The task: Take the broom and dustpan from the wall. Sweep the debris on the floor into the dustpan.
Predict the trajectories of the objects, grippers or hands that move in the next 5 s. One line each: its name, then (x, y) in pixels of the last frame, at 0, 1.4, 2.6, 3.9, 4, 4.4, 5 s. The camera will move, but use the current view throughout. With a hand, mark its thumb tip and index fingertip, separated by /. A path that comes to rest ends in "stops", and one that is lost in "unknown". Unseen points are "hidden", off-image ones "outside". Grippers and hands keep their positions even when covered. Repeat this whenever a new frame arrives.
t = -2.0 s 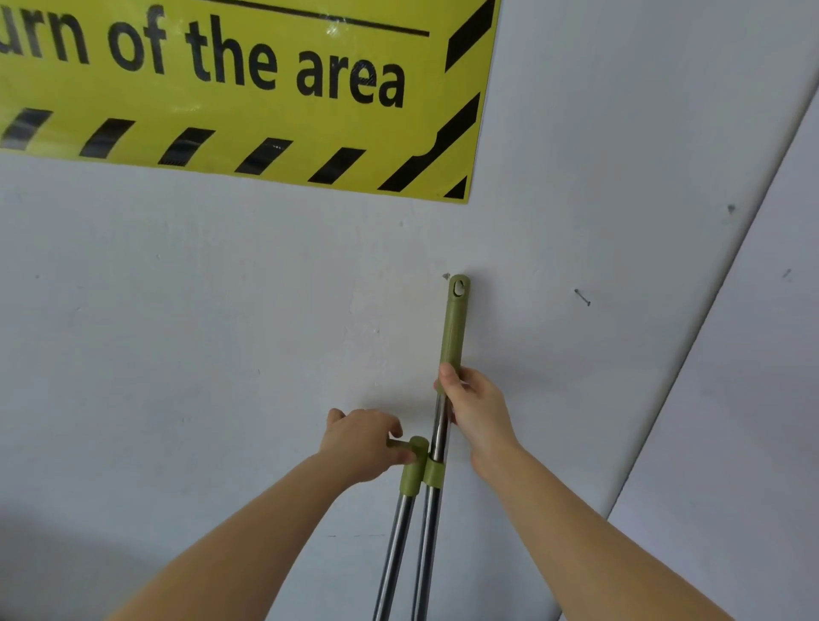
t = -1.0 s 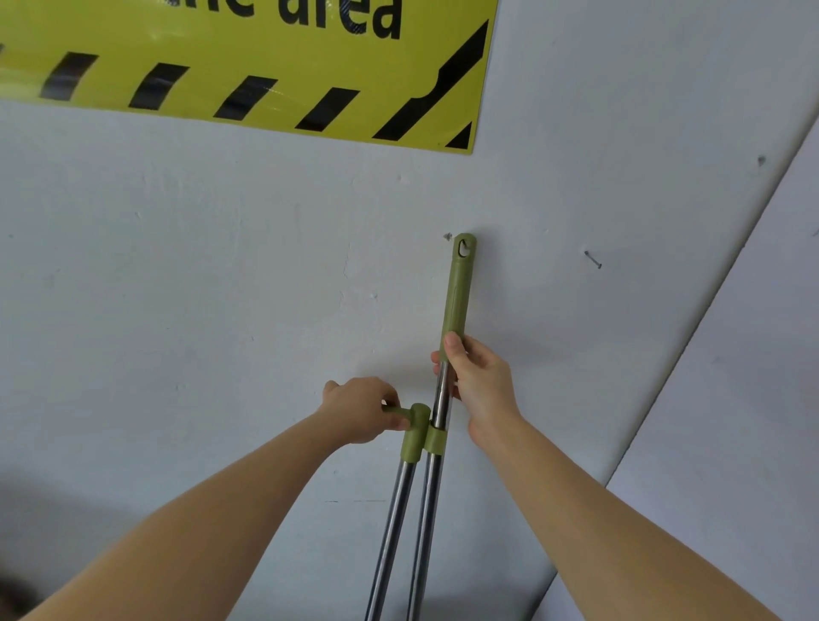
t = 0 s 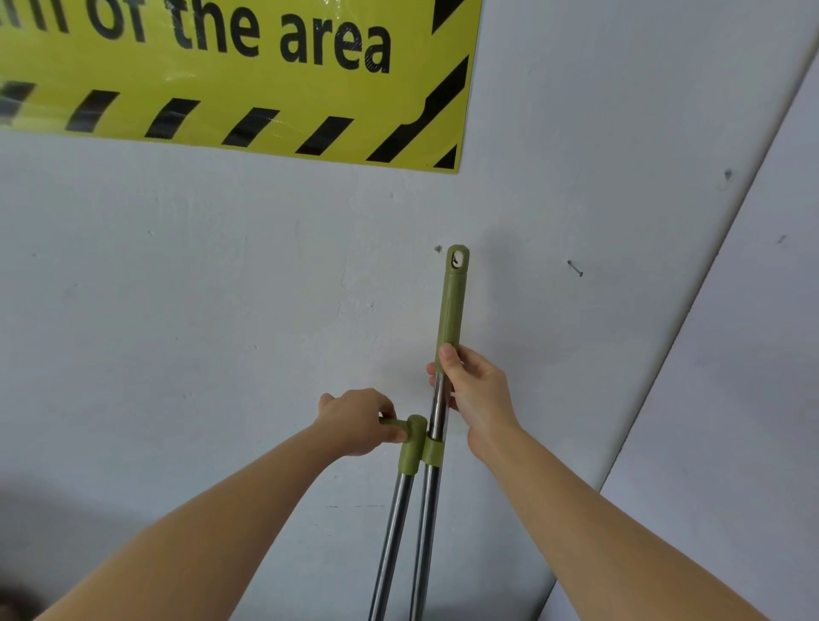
green broom with metal handle: (436, 423) (367, 526) hidden hidden hidden hidden hidden
green long-handled dustpan: (395, 519) outside hidden hidden hidden hidden hidden
left hand: (410, 424)/(392, 417) (331, 522)/(317, 524) outside unknown
right hand: (441, 346)/(437, 345) (358, 415)/(345, 436) unknown

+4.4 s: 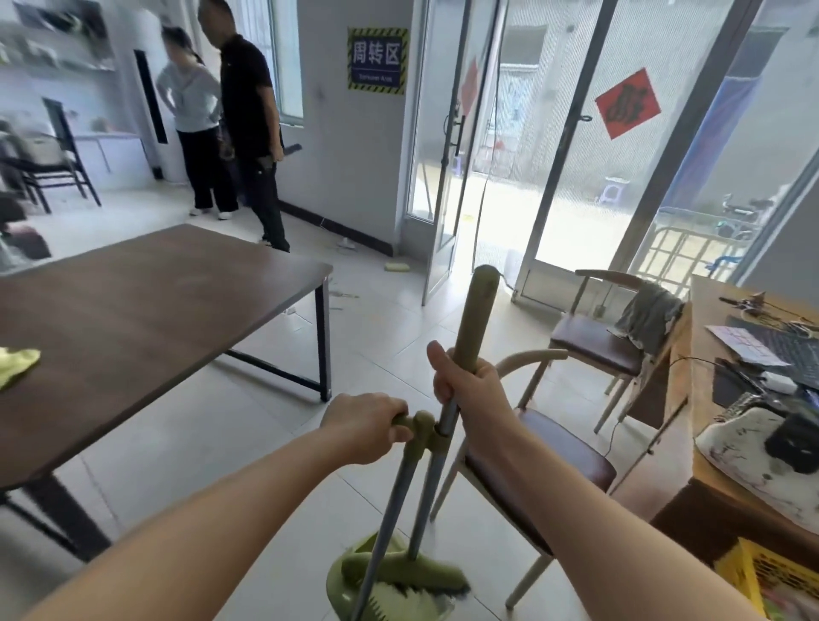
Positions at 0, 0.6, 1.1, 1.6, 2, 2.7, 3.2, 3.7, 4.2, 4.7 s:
green broom with metal handle: (439, 448) (405, 346) (397, 303) (420, 278) (426, 266) (416, 252) (407, 242) (407, 228) (402, 222) (386, 213)
green long-handled dustpan: (377, 553) (348, 424) (324, 373) (355, 328) (382, 316) (381, 285) (373, 270) (378, 255) (379, 242) (361, 231)
left hand: (413, 421)/(403, 420) (356, 348)/(349, 350) (342, 311)/(333, 313) (357, 284)/(348, 286) (376, 270)/(367, 272) (380, 250)/(373, 253) (374, 240)/(368, 243) (373, 227)/(366, 231) (370, 219)/(362, 224) (354, 214)/(348, 217)
right hand: (426, 343)/(447, 379) (404, 269)/(412, 281) (398, 237)/(411, 250) (434, 243)/(428, 241) (429, 222)/(425, 240) (418, 225)/(420, 226) (409, 220)/(411, 223) (410, 208)/(410, 209) (400, 198)/(399, 208) (387, 198)/(387, 197)

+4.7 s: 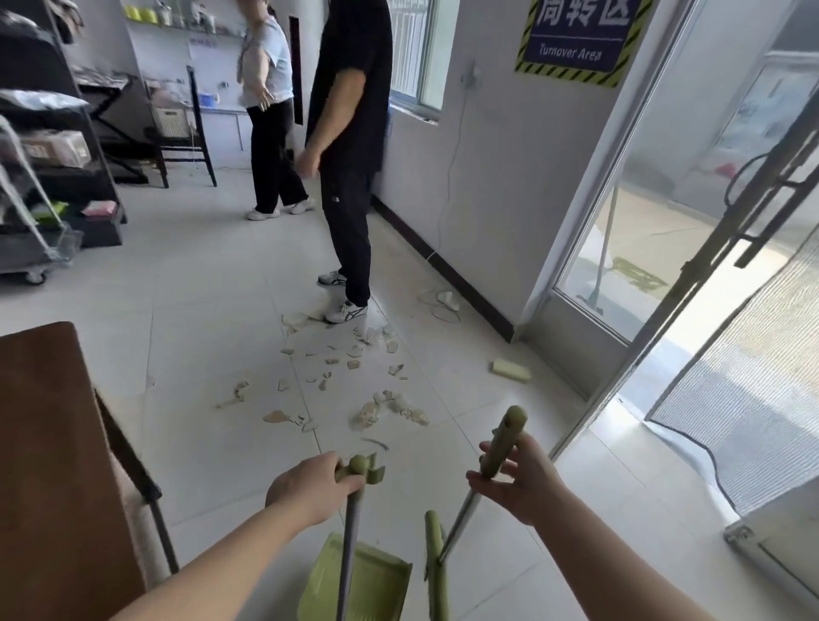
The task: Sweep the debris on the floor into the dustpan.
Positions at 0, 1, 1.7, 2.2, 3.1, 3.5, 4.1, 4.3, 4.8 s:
green broom with metal handle: (465, 512) (456, 376) (450, 349) (429, 349) (374, 315) (382, 316) (359, 331) (353, 328) (309, 304)
green long-handled dustpan: (352, 570) (379, 394) (381, 357) (366, 346) (342, 324) (346, 329) (326, 337) (311, 331) (272, 337)
left hand: (364, 471)/(341, 476) (374, 361)/(360, 365) (369, 333)/(357, 336) (357, 336)/(345, 338) (336, 310)/(327, 313) (336, 312)/(328, 317) (319, 321)/(312, 325) (306, 322)/(297, 322) (260, 313)/(249, 321)
right hand: (492, 441)/(489, 441) (468, 348)/(466, 347) (464, 328)/(462, 325) (440, 344)/(439, 336) (378, 307)/(376, 310) (394, 318)/(388, 317) (367, 325)/(364, 333) (363, 323)/(359, 332) (319, 308)/(320, 308)

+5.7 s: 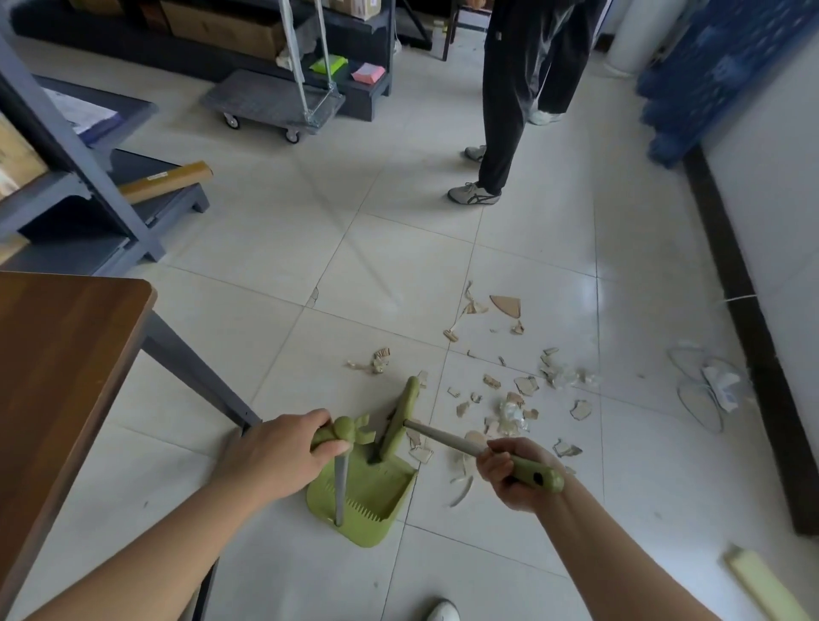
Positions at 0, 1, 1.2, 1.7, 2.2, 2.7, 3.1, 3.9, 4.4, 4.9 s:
green broom with metal handle: (448, 439) (490, 383) (429, 339) (359, 314) (442, 328) (498, 336) (457, 296) (474, 235) (516, 241) (492, 192)
green long-handled dustpan: (358, 490) (408, 433) (358, 403) (312, 354) (361, 362) (368, 354) (372, 305) (413, 239) (410, 213) (410, 175)
left hand: (347, 433)/(326, 437) (397, 374)/(381, 371) (350, 349)/(336, 348) (299, 318)/(285, 320) (344, 332)/(329, 331) (373, 315)/(357, 315) (378, 274)/(358, 271) (403, 215)/(387, 212) (411, 196)/(397, 188) (419, 160)/(407, 154)
right hand: (487, 447)/(486, 449) (528, 408)/(538, 413) (457, 357)/(462, 357) (385, 317)/(379, 316) (478, 331)/(477, 333) (532, 345)/(534, 344) (486, 311)/(490, 309) (500, 239)/(502, 239) (533, 243)/(542, 253) (514, 203)/(516, 203)

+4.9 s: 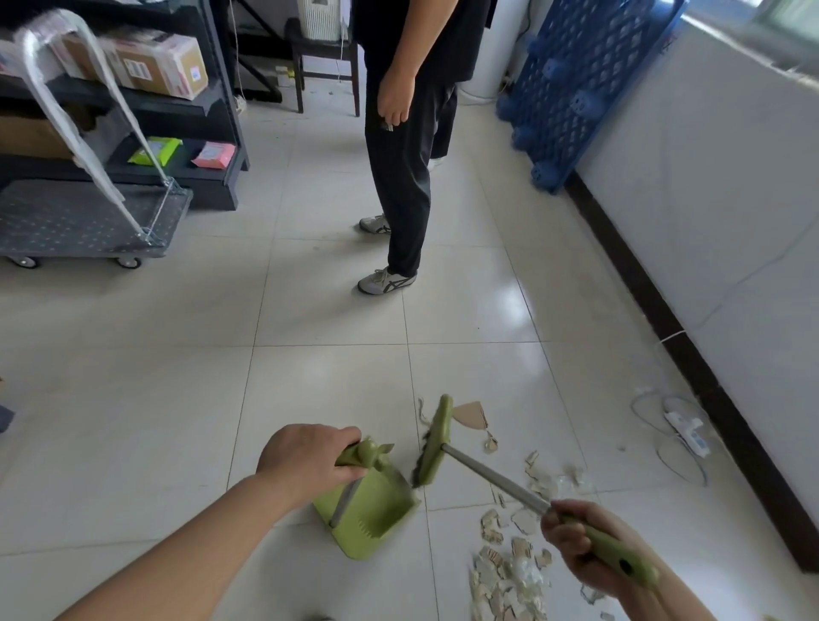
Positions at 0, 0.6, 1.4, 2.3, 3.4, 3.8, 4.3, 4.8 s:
green broom with metal handle: (499, 481) (455, 389) (549, 463) (582, 388) (606, 387) (655, 369) (685, 399) (674, 429)
green long-handled dustpan: (363, 503) (372, 418) (426, 415) (498, 344) (543, 303) (604, 295) (636, 307) (659, 327)
left hand: (368, 460)/(344, 453) (362, 389)/(340, 382) (429, 388)/(409, 374) (508, 315)/(491, 302) (571, 292)/(561, 279) (619, 287)/(610, 273) (650, 293)/(643, 281) (675, 320)/(673, 304)
right hand: (546, 510)/(550, 513) (478, 397)/(479, 398) (581, 490)/(584, 489) (603, 409)/(607, 407) (616, 417)/(620, 412) (660, 394)/(666, 388) (690, 423)/(695, 418) (672, 454)/(674, 445)

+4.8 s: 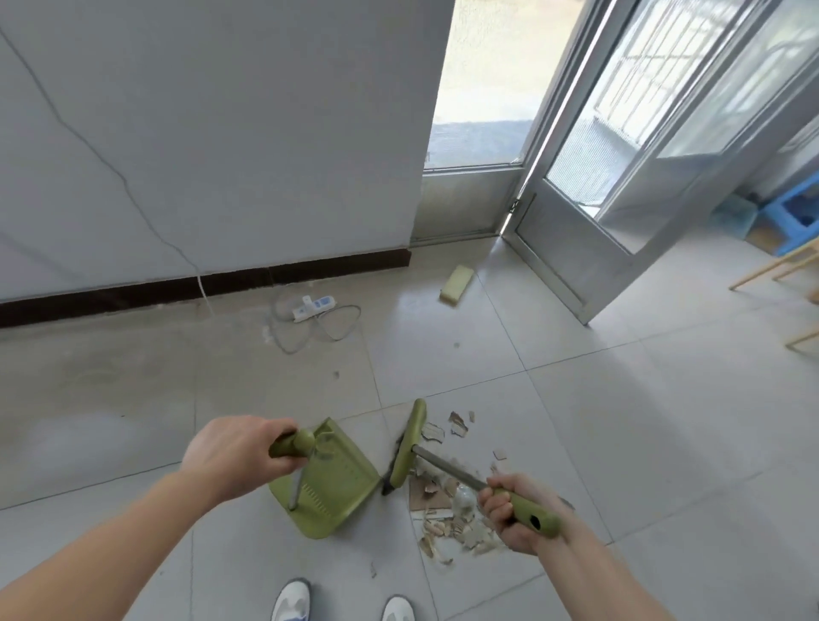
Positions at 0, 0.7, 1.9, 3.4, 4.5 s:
green broom with metal handle: (452, 470) (446, 446) (502, 480) (467, 453) (542, 499)
green long-handled dustpan: (324, 480) (328, 440) (395, 428) (385, 370) (399, 383)
left hand: (309, 449)/(281, 450) (320, 393)/(297, 386) (389, 386)/(368, 366) (398, 334)/(394, 312) (396, 345)/(393, 326)
right hand: (484, 483)/(485, 491) (473, 473)/(473, 477) (528, 520)/(528, 522) (478, 497)/(475, 495) (545, 531)/(535, 532)

